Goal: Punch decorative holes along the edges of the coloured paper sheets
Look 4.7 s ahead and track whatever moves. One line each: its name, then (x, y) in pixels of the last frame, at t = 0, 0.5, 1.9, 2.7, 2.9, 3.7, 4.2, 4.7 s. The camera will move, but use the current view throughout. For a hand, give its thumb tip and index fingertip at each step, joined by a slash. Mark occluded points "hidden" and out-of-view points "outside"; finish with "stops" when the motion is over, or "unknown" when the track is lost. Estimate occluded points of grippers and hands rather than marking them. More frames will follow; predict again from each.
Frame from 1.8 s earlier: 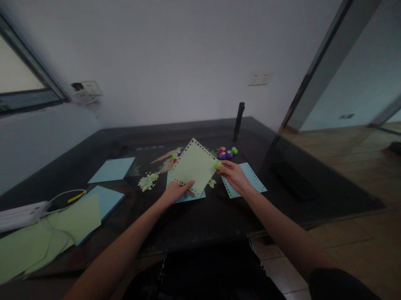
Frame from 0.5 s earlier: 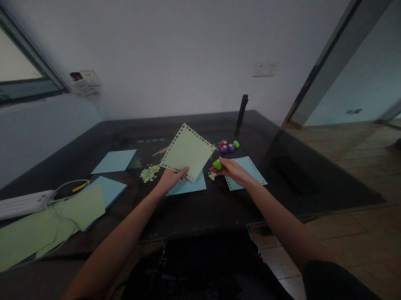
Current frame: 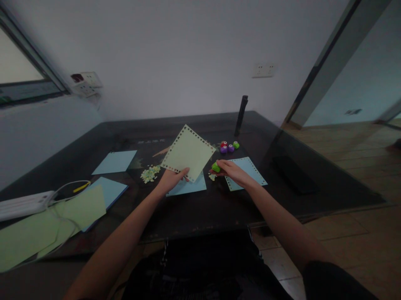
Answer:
green paper sheet with punched edges: (188, 153) (189, 153) (189, 152) (191, 157) (191, 157) (196, 159) (200, 162) (208, 168)
small green craft punch: (216, 167) (216, 167) (219, 163) (235, 151) (232, 152) (226, 152) stops
left hand: (189, 170)/(188, 174) (189, 170)/(187, 174) (188, 168)/(185, 176) (188, 170)/(185, 173) (188, 170)/(185, 172) (191, 172)/(189, 168) (191, 171)/(191, 167) (196, 175)/(194, 173)
right hand: (215, 161)/(215, 167) (215, 162)/(215, 167) (214, 168)/(216, 161) (234, 153)/(235, 151) (230, 154)/(231, 153) (224, 152)/(224, 148) (227, 148)/(227, 146) (220, 165)/(218, 164)

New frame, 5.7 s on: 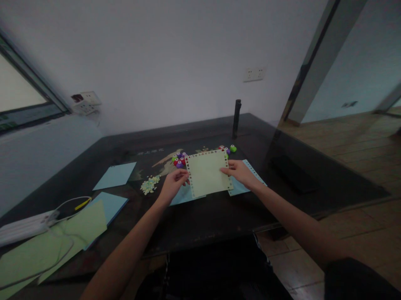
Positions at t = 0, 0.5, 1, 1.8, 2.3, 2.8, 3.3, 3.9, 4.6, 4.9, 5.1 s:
green paper sheet with punched edges: (209, 172) (231, 162) (244, 174) (242, 176) (242, 176) (242, 174) (244, 174) (244, 173) (242, 175) stops
left hand: (190, 175)/(189, 175) (212, 164)/(207, 157) (224, 176)/(224, 172) (224, 179)/(222, 173) (226, 181)/(223, 174) (217, 175)/(218, 169) (216, 172)/(220, 165) (219, 172)/(221, 163) (219, 173)/(221, 164) (221, 177)/(222, 167) (223, 181)/(222, 171)
right hand: (220, 169)/(217, 167) (241, 159)/(239, 158) (253, 168)/(253, 161) (251, 171)/(250, 164) (251, 170)/(250, 163) (253, 168)/(253, 163) (253, 168)/(255, 163) (254, 167)/(255, 163) (252, 170)/(253, 164) (253, 167)/(254, 163) (255, 168)/(254, 164)

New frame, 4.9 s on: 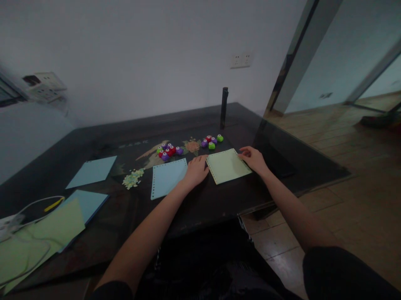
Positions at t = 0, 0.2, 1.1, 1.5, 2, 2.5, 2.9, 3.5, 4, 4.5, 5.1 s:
blue paper sheet with punched edges: (170, 178) (170, 178) (170, 178) (170, 178) (170, 178) (170, 178) (168, 177) (169, 170) (166, 167) (173, 164) (202, 140)
left hand: (208, 167)/(208, 157) (209, 171)/(208, 161) (161, 168)/(164, 162) (165, 175)/(162, 165) (166, 175)/(161, 162) (166, 176)/(161, 165) (162, 174)/(159, 165) (160, 166)/(162, 167) (159, 165)/(160, 167) (159, 164)/(161, 165) (173, 153)/(175, 149)
right hand: (239, 156)/(240, 152) (241, 157)/(239, 153) (213, 153)/(209, 153) (180, 169)/(179, 161) (181, 171)/(180, 159) (183, 168)/(180, 160) (185, 162)/(182, 156) (186, 151)/(188, 147) (182, 155)/(185, 159) (189, 162)/(191, 163) (212, 152)/(213, 149)

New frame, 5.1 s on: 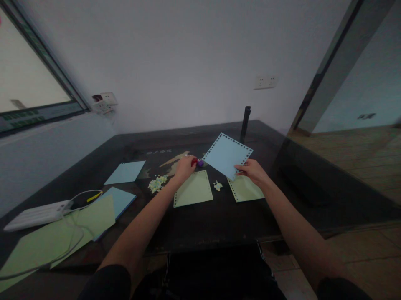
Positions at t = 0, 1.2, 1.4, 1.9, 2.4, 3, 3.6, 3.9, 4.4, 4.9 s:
small purple craft punch: (200, 163) (207, 169) (211, 176) (214, 176) (216, 176) (220, 176) (217, 175) stops
left hand: (195, 164)/(197, 161) (212, 171)/(208, 163) (212, 173)/(212, 167) (214, 174)/(216, 170) (219, 177)/(219, 170) (224, 181)/(220, 174) (222, 179)/(219, 174) stops
right hand: (234, 167)/(235, 164) (231, 166)/(234, 162) (228, 168)/(230, 164) (227, 168)/(229, 165) (227, 167)/(228, 164) (226, 166)/(228, 166) (224, 166)/(226, 166) (224, 167)/(226, 168) (222, 169)/(224, 171) (221, 170)/(225, 174)

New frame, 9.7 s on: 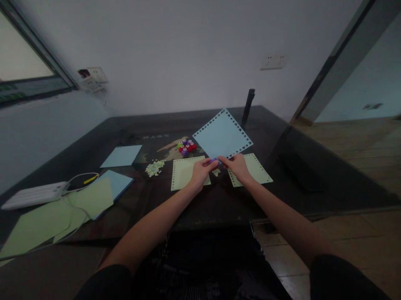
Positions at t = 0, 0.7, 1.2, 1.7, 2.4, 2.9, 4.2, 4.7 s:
blue paper sheet with punched edges: (222, 136) (224, 135) (224, 135) (224, 136) (224, 136) (231, 133) (243, 126) (257, 118)
left hand: (221, 162)/(220, 160) (220, 162)/(220, 159) (220, 161)/(221, 159) (220, 162)/(221, 159) (222, 162)/(221, 161) (225, 169)/(221, 160) (215, 171)/(220, 163) (216, 163)/(216, 154)
right hand: (218, 157)/(224, 164) (218, 156)/(224, 162) (219, 156)/(224, 163) (220, 156)/(225, 163) (220, 156)/(225, 162) (225, 152)/(229, 158) (234, 146)/(237, 154) (246, 138)/(247, 142)

